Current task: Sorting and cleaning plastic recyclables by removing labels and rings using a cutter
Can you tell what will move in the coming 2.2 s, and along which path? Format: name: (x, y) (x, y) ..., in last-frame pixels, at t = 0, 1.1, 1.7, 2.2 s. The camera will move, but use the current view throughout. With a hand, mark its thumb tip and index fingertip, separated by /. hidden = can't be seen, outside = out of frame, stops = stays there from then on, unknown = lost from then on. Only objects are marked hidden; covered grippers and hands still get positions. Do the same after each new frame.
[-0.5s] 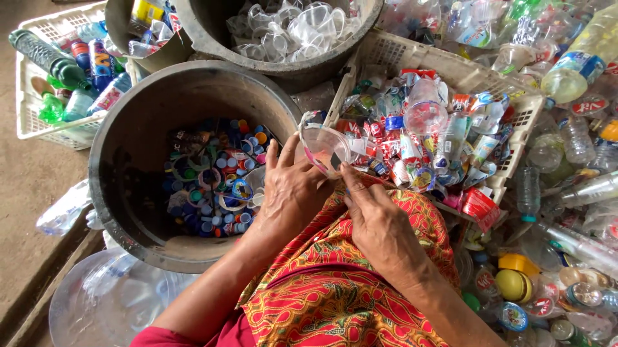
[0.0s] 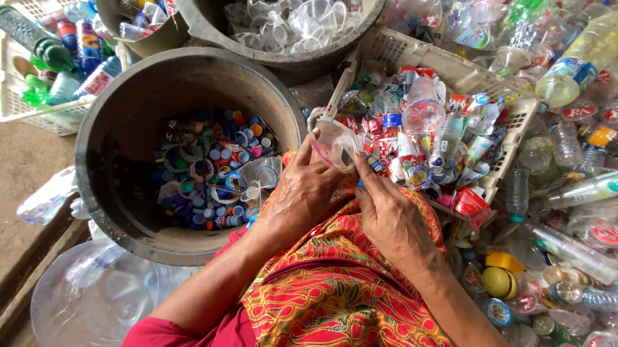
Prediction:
clear plastic cup with pink-edged rim: (334, 145) (329, 148) (339, 152) (329, 159)
blue-handled cutter: (351, 165) (342, 164) (362, 169) (347, 161)
left hand: (342, 181)/(347, 176) (339, 183)/(333, 164) (343, 187)/(344, 184) (345, 190)/(338, 168)
right hand: (358, 189)/(357, 152) (355, 193)/(347, 163) (366, 175)/(360, 145) (357, 190)/(352, 158)

